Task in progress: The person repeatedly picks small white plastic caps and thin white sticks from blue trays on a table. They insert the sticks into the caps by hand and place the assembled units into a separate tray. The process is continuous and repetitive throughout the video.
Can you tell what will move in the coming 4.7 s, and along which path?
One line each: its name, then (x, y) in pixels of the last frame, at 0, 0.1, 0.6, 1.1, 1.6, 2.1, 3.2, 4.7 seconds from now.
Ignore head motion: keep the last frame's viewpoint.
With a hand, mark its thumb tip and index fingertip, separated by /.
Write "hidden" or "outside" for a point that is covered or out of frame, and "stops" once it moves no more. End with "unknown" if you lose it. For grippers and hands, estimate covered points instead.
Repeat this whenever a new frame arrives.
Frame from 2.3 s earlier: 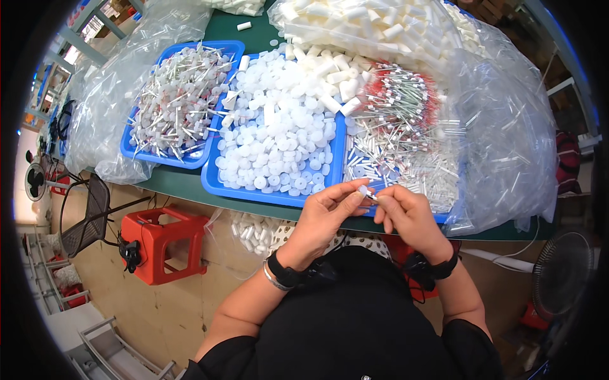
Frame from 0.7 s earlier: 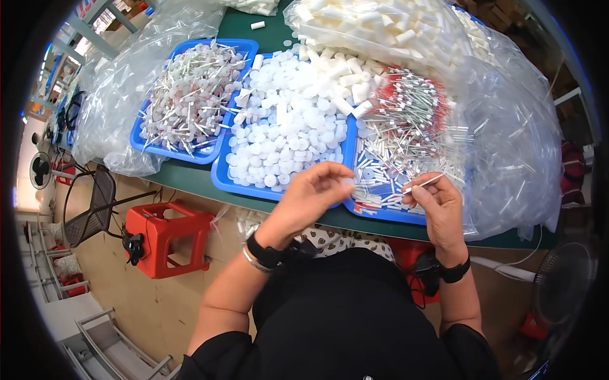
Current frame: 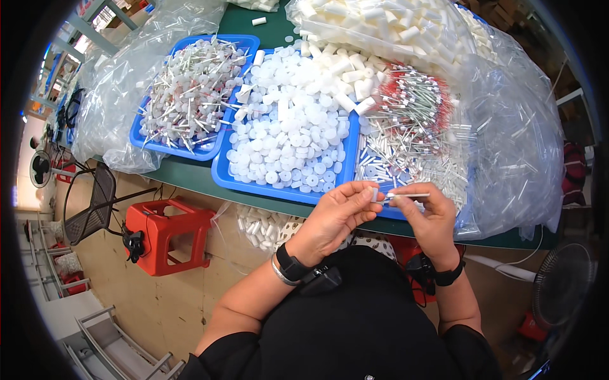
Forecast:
round white plastic cap: (374, 194) (376, 196) (378, 197) (377, 195) (361, 187) (363, 183) (313, 153) hidden
thin white stick: (408, 196) (399, 202) (385, 200) (383, 199) (375, 205) (380, 193) (325, 160) hidden
left hand: (365, 189)/(376, 187) (369, 192)/(378, 189) (371, 196)/(382, 191) (365, 190)/(378, 190) (352, 181)/(361, 188) (354, 181)/(367, 175) (301, 156)/(306, 143) (326, 161)/(327, 154)
right hand: (398, 199)/(399, 194) (393, 204)/(394, 198) (392, 201)/(384, 209) (395, 199)/(386, 202) (412, 201)/(414, 200) (409, 204)/(408, 198) (407, 185)/(403, 183) (402, 199)/(407, 196)

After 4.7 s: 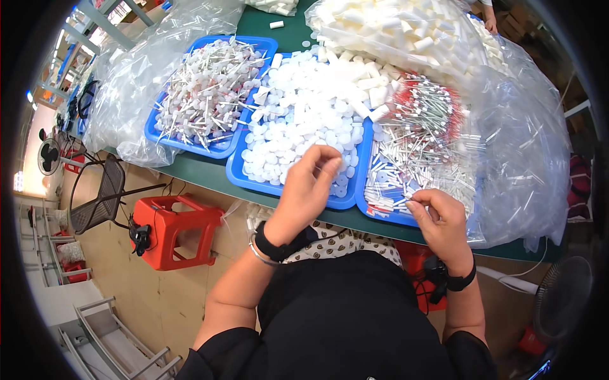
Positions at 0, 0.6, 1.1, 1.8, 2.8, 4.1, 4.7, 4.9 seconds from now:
thin white stick: (415, 202) (401, 205) (401, 209) (381, 195) (390, 196) hidden hidden hidden
left hand: (340, 165)/(341, 158) (359, 184)/(376, 190) (371, 191)/(384, 193) (360, 183)/(372, 181) (363, 184)/(373, 178) (296, 137)/(288, 117) (344, 177)/(351, 168) (349, 172)/(353, 161)
right hand: (412, 205)/(417, 203) (404, 211)/(408, 210) (402, 211)/(408, 209) (424, 200)/(423, 193) (409, 209)/(408, 202) (419, 182)/(424, 182) (429, 191)/(430, 187) (428, 189)/(428, 181)

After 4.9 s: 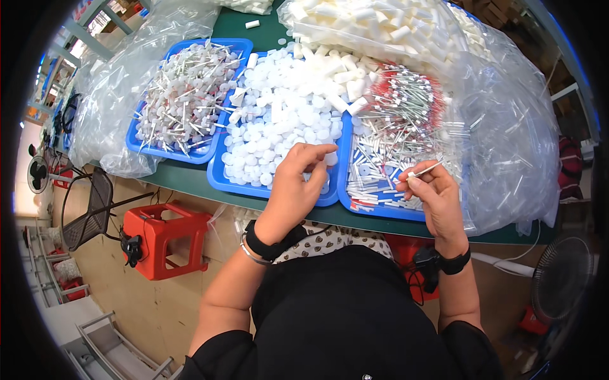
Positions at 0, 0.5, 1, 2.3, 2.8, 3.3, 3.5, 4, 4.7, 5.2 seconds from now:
round white plastic cap: hidden (367, 189) (371, 190) (353, 182) (356, 182) (354, 178) (357, 179) (355, 181) (367, 193) (220, 107)
thin white stick: (424, 170) (411, 179) (406, 192) (371, 192) (374, 191) (373, 185) (375, 187) (378, 188) (377, 197) hidden
left hand: (329, 169)/(332, 156) (355, 184)/(372, 184) (357, 184)/(373, 187) (342, 178)/(353, 178) (346, 180)/(355, 177) (345, 178)/(354, 169) (348, 179)/(356, 172) (345, 181)/(355, 174) (363, 194)/(370, 186) (222, 116)/(224, 106)
right hand: (412, 179)/(411, 172) (399, 188)/(398, 179) (392, 197)/(392, 188) (400, 197)/(398, 195) (399, 196)/(400, 194) (395, 196)/(397, 191) (395, 196)/(397, 192) (392, 195)/(395, 189) (378, 203)/(377, 182) (418, 168)/(419, 161)

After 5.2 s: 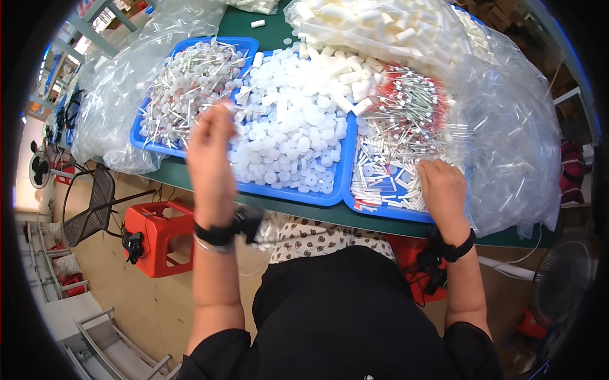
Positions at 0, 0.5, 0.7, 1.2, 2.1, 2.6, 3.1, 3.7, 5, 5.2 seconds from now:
round white plastic cap: hidden hidden hidden hidden (372, 193) (372, 193) (372, 193) (373, 192) (360, 179) (364, 180)
thin white stick: hidden hidden hidden hidden (412, 178) (411, 184) (402, 196) (380, 195) (380, 189) (382, 189)
left hand: (228, 113)/(230, 103) (318, 170)/(319, 152) (327, 184)/(334, 171) (320, 174)/(325, 166) (360, 186)/(372, 183) unknown
right hand: (421, 169)/(423, 163) (424, 179)/(422, 179) (423, 180)/(425, 178) (418, 176)/(419, 175) (404, 182)/(401, 178) (400, 190)/(398, 184) (394, 198)/(393, 193) (382, 199)/(374, 201) (396, 198)/(402, 184) (393, 200)/(399, 183)

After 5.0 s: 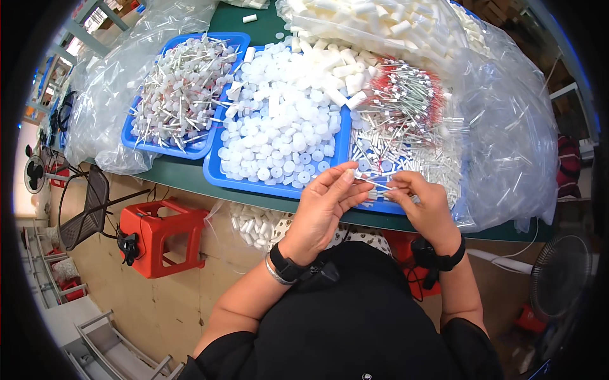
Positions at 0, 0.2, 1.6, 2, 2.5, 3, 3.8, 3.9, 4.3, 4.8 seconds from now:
round white plastic cap: (355, 174) (358, 175) (366, 187) (371, 196) hidden hidden hidden hidden hidden hidden
thin white stick: (376, 183) (377, 184) (375, 193) (378, 199) hidden hidden hidden hidden hidden hidden
round white plastic cap: hidden hidden hidden hidden hidden hidden hidden hidden (333, 168) (369, 188)
thin white stick: hidden hidden hidden hidden hidden hidden hidden hidden (414, 152) (414, 174)
left hand: (346, 173)/(356, 166) (352, 175)/(359, 167) (355, 195)/(360, 182) (363, 197)/(368, 184) (290, 144)/(295, 135) (218, 112)/(204, 94) (297, 160)/(302, 153) (296, 158)/(299, 151) (332, 168)/(334, 158) (356, 176)/(377, 182)
right hand: (392, 193)/(398, 178) (389, 195)/(395, 178) (375, 208)/(374, 176) (383, 201)/(379, 205) (384, 197)/(387, 187) (419, 175)/(413, 171) (377, 171)/(376, 168) (383, 170)/(382, 166) (405, 159)/(399, 157) (409, 177)/(401, 172)

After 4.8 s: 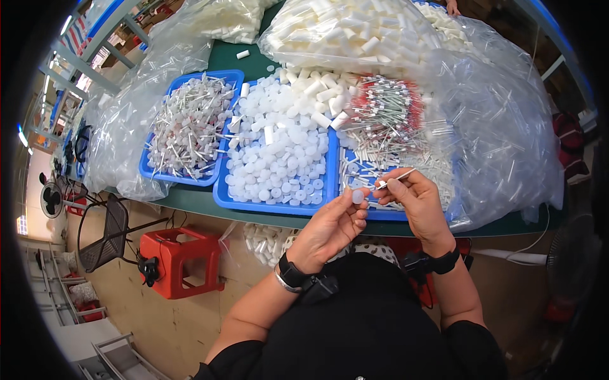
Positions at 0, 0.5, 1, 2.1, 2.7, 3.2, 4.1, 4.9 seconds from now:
round white plastic cap: (358, 197) (351, 193) (363, 193) (351, 184) (347, 183) (352, 184) hidden hidden
thin white stick: (397, 179) (390, 181) (386, 200) (366, 196) (370, 190) (372, 191) hidden hidden
left hand: (344, 187)/(366, 191) (341, 186)/(355, 188) (358, 189)/(365, 188) (342, 180)/(354, 184) (339, 180)/(352, 177) (344, 183)/(355, 178) (262, 144)/(267, 135) (325, 176)/(330, 168)
right hand: (392, 181)/(385, 178) (381, 189)/(375, 183) (393, 209)/(393, 203) (398, 190)/(397, 187) (392, 198)/(393, 194) (386, 197)/(386, 192) (393, 178)/(396, 172) (392, 176)/(389, 173)

